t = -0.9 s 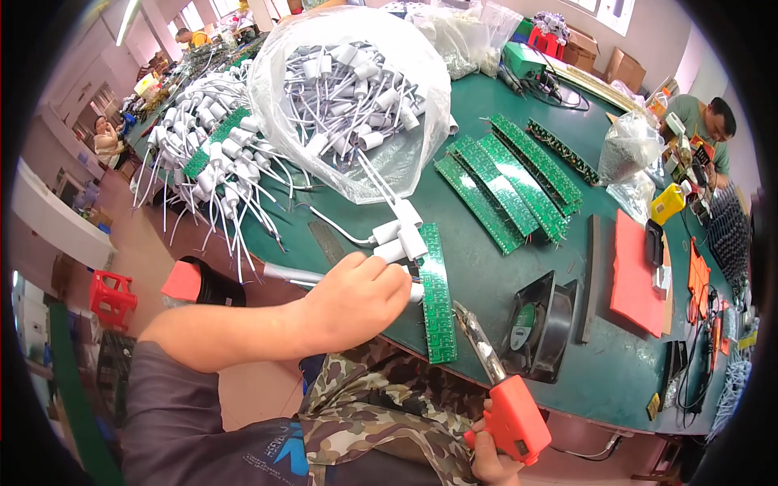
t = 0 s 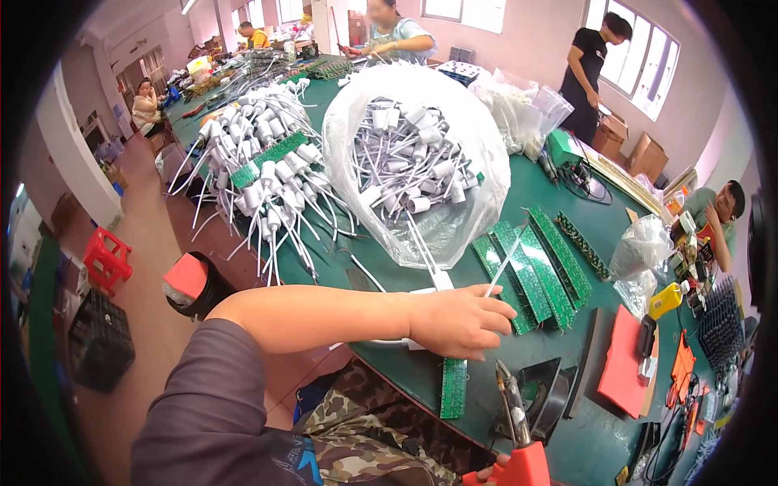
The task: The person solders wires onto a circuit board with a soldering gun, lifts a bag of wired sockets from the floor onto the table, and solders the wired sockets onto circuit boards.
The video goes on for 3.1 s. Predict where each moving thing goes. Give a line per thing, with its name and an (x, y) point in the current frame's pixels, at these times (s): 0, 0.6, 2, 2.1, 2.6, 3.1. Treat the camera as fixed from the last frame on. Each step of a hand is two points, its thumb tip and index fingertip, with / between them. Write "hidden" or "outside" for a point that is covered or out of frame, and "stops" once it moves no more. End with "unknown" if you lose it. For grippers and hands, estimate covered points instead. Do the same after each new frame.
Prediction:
red soldering gun: (525, 459) (524, 449) (494, 477) (492, 475) (487, 466) (481, 448)
left hand: (475, 356)/(486, 345) (446, 184)/(443, 163) (415, 389)/(430, 381) (417, 381)/(432, 374) stops
right hand: outside/(482, 466) (471, 484)/(493, 462) outside/(465, 470) outside/(460, 471) outside/(473, 467) (459, 474)/(469, 454)

